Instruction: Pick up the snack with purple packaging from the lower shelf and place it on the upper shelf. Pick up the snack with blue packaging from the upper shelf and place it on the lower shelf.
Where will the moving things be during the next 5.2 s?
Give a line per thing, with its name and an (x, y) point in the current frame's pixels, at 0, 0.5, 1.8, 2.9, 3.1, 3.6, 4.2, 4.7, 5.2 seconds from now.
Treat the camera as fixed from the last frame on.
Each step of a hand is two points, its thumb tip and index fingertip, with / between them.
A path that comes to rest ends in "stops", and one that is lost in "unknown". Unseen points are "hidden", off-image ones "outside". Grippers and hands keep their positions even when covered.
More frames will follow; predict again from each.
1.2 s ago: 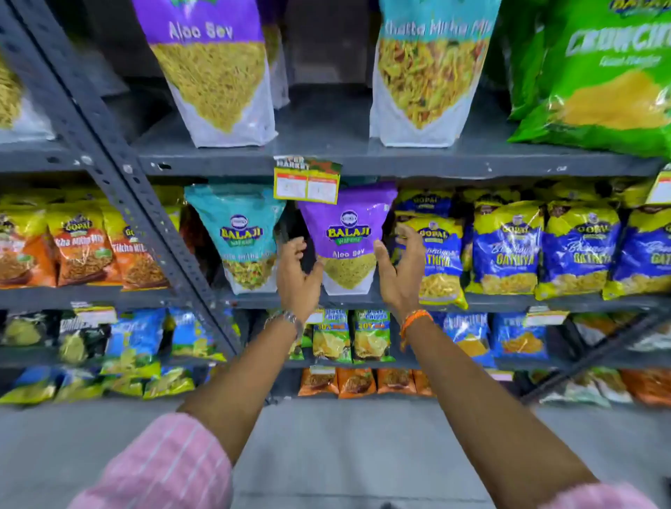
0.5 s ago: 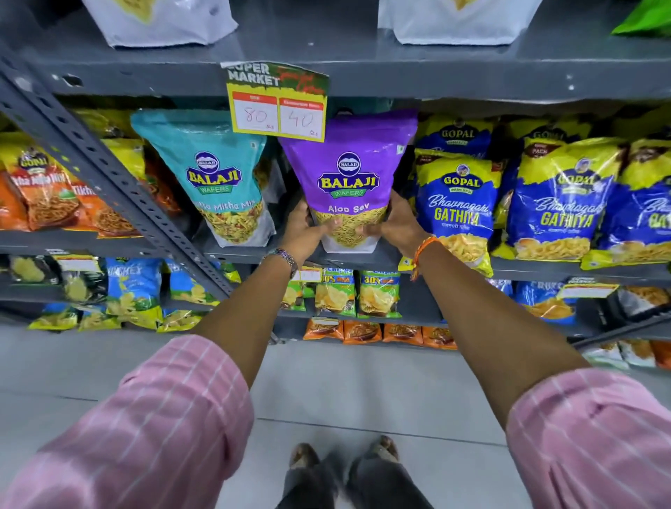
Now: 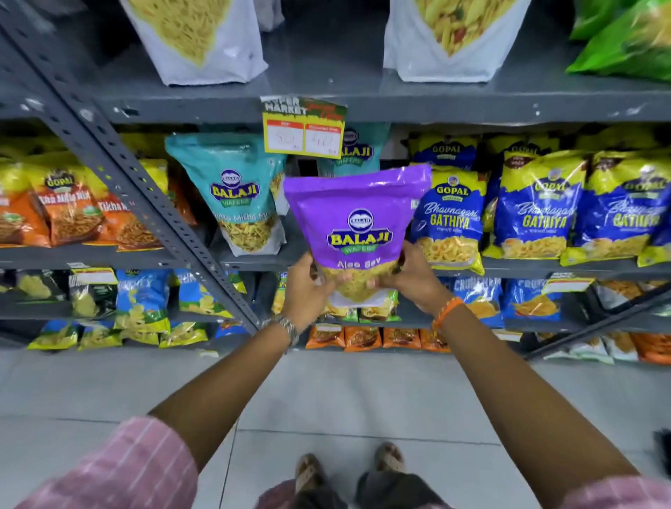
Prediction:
purple Balaji Aloo Sev pouch: (358, 239) (359, 57) outside outside stops
teal Balaji Khatta Mitha pouch: (451, 26) (451, 26) (451, 26) outside outside (561, 114) (370, 238) (348, 194) (344, 197)
left hand: (350, 275)/(334, 256) (331, 145)/(297, 110) outside outside outside (508, 166)/(473, 102) (357, 259)/(338, 233) (338, 214)/(313, 195) (332, 216)/(310, 194)
right hand: (369, 290)/(375, 251) (388, 189)/(394, 109) outside (546, 19)/outside (576, 26)/outside (539, 236)/(568, 173) (375, 285)/(384, 254) (359, 237)/(366, 210) (349, 239)/(363, 210)

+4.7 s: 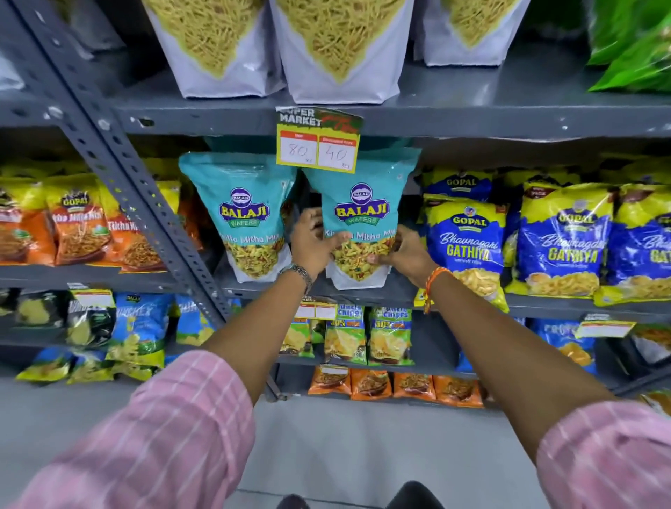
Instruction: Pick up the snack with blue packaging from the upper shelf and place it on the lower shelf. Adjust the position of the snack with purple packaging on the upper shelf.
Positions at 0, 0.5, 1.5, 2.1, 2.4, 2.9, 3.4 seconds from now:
purple Balaji Aloo Sev pouch: (342, 32) (342, 32) outside outside outside outside outside
left hand: (349, 238)/(324, 219) (343, 240)/(320, 218) (323, 24)/outside (445, 12)/outside (485, 19)/outside (499, 22)/outside (500, 7)/outside
right hand: (371, 263)/(379, 237) (360, 265)/(375, 236) outside outside outside outside outside

